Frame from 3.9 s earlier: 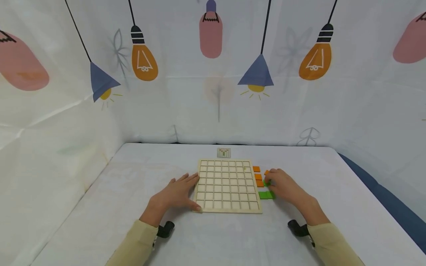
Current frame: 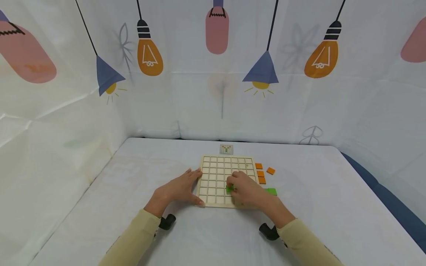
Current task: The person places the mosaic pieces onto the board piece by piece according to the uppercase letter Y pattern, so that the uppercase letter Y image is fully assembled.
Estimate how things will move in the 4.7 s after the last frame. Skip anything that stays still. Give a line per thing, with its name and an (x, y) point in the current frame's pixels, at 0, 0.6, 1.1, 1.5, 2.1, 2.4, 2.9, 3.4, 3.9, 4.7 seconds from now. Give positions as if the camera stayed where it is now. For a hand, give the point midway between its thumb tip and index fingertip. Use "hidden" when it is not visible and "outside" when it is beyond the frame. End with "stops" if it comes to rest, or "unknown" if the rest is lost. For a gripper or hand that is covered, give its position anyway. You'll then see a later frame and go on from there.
right hand: (231, 194) (231, 197) (229, 197) (231, 197) (234, 198) (243, 194) (253, 192) (265, 194) (272, 196) (275, 197)

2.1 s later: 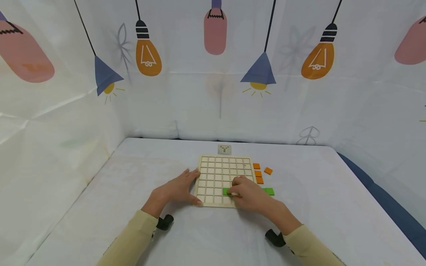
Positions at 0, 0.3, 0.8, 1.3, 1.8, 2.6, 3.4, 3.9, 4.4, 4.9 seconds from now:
green square mosaic tile: (270, 191) (270, 191) (270, 191) (270, 191) (270, 191) (270, 191) (269, 188) (265, 187) (259, 187) (251, 186)
right hand: (232, 198) (240, 193) (251, 191) (262, 194) (269, 195) (273, 197) (271, 194) (268, 193) (261, 192) (254, 191)

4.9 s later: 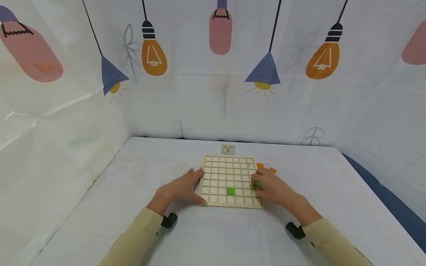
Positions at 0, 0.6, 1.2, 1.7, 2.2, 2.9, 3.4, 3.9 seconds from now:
green square mosaic tile: (256, 185) (245, 184) (237, 184) (233, 183) stops
right hand: (258, 191) (247, 188) (238, 188) (235, 188) (231, 187) (233, 187) (234, 188) (240, 186)

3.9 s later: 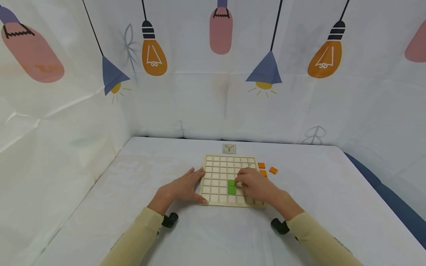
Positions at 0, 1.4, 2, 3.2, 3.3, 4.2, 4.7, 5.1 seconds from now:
right hand: (240, 186) (262, 187) (269, 193) (269, 195) (268, 196) (271, 195) (270, 191) (266, 188)

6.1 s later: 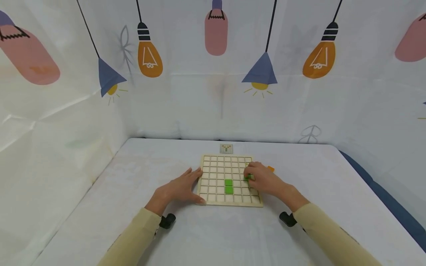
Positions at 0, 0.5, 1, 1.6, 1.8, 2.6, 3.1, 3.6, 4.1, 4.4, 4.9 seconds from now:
green square mosaic tile: (248, 177) (242, 177) (236, 175) (230, 174) stops
right hand: (249, 183) (243, 182) (236, 179) (230, 179) (230, 178) (231, 178) (232, 179) (239, 179) (245, 179) (250, 178) (256, 176)

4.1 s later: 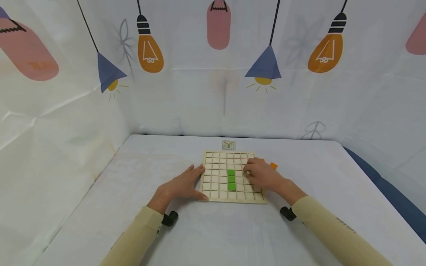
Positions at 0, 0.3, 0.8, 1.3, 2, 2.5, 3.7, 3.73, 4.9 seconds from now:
orange square mosaic tile: hidden hidden hidden (264, 175) (264, 175) (264, 176) (259, 173) (258, 173) (247, 169)
right hand: (248, 177) (253, 175) (259, 174) (263, 178) (265, 179) (267, 180) (261, 177) (260, 177) (249, 173)

